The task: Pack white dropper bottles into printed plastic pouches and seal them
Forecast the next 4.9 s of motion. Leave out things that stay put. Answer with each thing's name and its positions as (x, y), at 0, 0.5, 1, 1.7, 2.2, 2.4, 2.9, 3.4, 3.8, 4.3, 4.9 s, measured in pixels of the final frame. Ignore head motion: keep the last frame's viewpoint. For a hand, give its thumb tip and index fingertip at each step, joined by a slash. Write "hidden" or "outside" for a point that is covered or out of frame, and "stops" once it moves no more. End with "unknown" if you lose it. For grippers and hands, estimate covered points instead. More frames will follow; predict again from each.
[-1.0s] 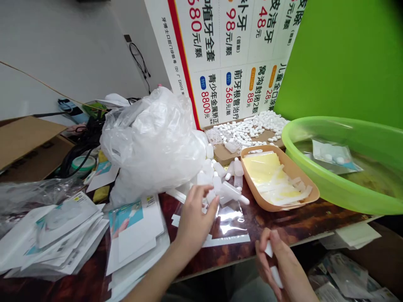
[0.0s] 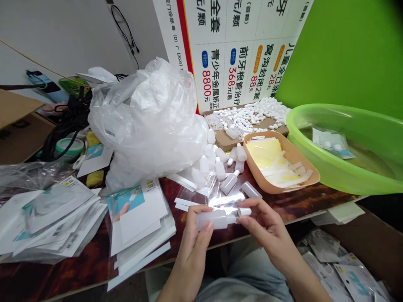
white dropper bottle: (215, 220) (213, 228) (208, 229) (213, 217) (225, 229) (225, 228) (224, 233) (230, 245) (243, 235) hidden hidden
left hand: (207, 219)/(208, 215) (203, 228)/(205, 223) (199, 229)/(198, 225) (212, 227)/(220, 223) (224, 233)/(229, 227) (223, 246)/(226, 217) (220, 255)/(221, 219) (225, 220)/(224, 243) (242, 266)/(242, 250) (254, 238)/(241, 254) (235, 167)/(221, 146)
right hand: (240, 217)/(237, 211) (231, 238)/(232, 229) (227, 232)/(224, 224) (229, 201)/(236, 226) (237, 203)/(236, 219) (240, 207)/(237, 222) (248, 222)/(239, 237) (250, 250)/(245, 252) (255, 218)/(254, 242) unknown

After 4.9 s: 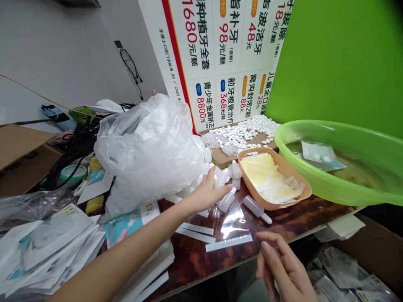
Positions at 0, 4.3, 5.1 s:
white dropper bottle: hidden (220, 278) (235, 280)
left hand: (231, 186)/(217, 166) (217, 263)/(223, 278) (237, 280)/(241, 294)
right hand: (261, 246)/(253, 240) outside/(243, 278) (246, 276)/(249, 296)

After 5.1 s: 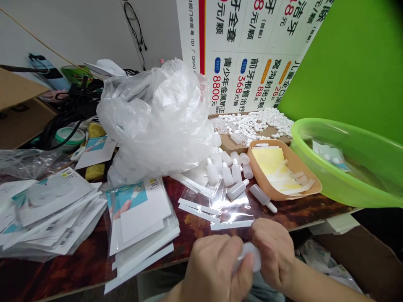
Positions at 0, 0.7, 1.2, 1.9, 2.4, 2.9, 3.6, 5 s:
white dropper bottle: (248, 257) (218, 224) (220, 232) (246, 234) (246, 229) (209, 204) hidden (222, 253)
yellow sticker sheet: hidden hidden hidden (226, 164) (226, 164) (226, 164) (226, 164) (222, 192)
left hand: (253, 258)/(250, 270) (223, 227)/(222, 220) (226, 238)/(228, 229) (258, 250)/(251, 228) (256, 238)/(249, 229) (216, 205)/(213, 204) (229, 195)/(226, 185) (225, 257)/(233, 231)
right hand: (267, 255)/(260, 272) (237, 154)/(239, 159) (223, 158)/(222, 151) (230, 169)/(227, 164) (263, 202)/(251, 192) (236, 217)/(255, 196) (236, 205)/(235, 193) (228, 196)/(225, 179)

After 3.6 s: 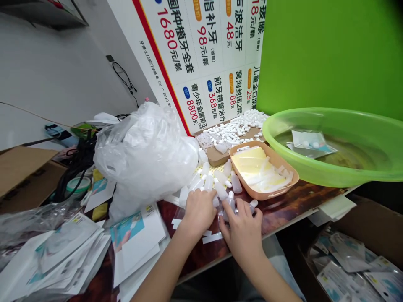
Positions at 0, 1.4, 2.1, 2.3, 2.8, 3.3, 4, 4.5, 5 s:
white dropper bottle: hidden (215, 266) (194, 244) (192, 265) (202, 252) (208, 245) (217, 250) (214, 248) (220, 249)
yellow sticker sheet: (215, 176) (215, 204) (217, 210) (222, 208) (218, 208) (221, 206) (224, 205) (222, 206) (221, 208)
left hand: (217, 205)/(214, 196) (217, 270)/(225, 241) (205, 238)/(203, 239) (207, 262)/(200, 259) (216, 254)/(208, 239) (216, 248)/(212, 234) (222, 249)/(218, 234) (221, 245)/(215, 233) (226, 248)/(217, 234)
right hand: (225, 215)/(223, 202) (217, 207)/(212, 191) (231, 225)/(223, 216) (230, 252)/(223, 249) (237, 228)/(228, 224) (228, 242)/(226, 240) (231, 240)/(229, 243) (233, 241)/(227, 243) (219, 236)/(220, 244)

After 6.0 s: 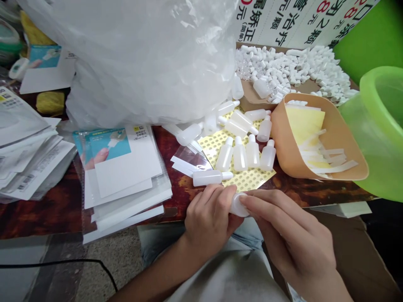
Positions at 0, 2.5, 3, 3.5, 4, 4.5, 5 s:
white dropper bottle: (239, 205) hidden outside (217, 210) (187, 153) (190, 132) (190, 132)
white dropper bottle: (210, 177) (210, 177) (210, 177) (210, 177) (210, 177) (210, 182) (200, 210)

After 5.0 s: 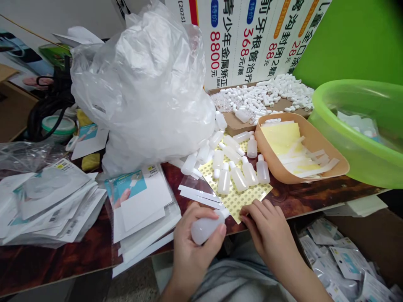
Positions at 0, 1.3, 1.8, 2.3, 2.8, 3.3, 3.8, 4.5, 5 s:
white dropper bottle: (207, 228) (233, 213) (236, 217) (237, 222) (195, 182) (191, 185) stops
white dropper bottle: (224, 180) (224, 180) (224, 180) (224, 180) (224, 180) (242, 202) (232, 204) (242, 210) (240, 210)
yellow sticker sheet: (238, 186) (234, 182) (234, 182) (234, 182) (237, 187) (235, 180) (237, 181) (233, 179) (233, 179)
left hand: (220, 222)/(217, 221) (237, 219)/(234, 207) (237, 223)/(237, 208) (241, 227)/(242, 210) (208, 184)/(197, 170) (234, 203)/(238, 193) (236, 210)/(233, 200) (244, 215)/(245, 196) (246, 216)/(245, 197)
right hand: (245, 216)/(243, 221) (247, 210)/(245, 220) (243, 213)/(245, 213) (239, 212)/(249, 220) (251, 216)/(245, 210) (250, 212)/(246, 213) (251, 214)/(250, 218) (260, 206)/(256, 214) (251, 212)/(248, 215)

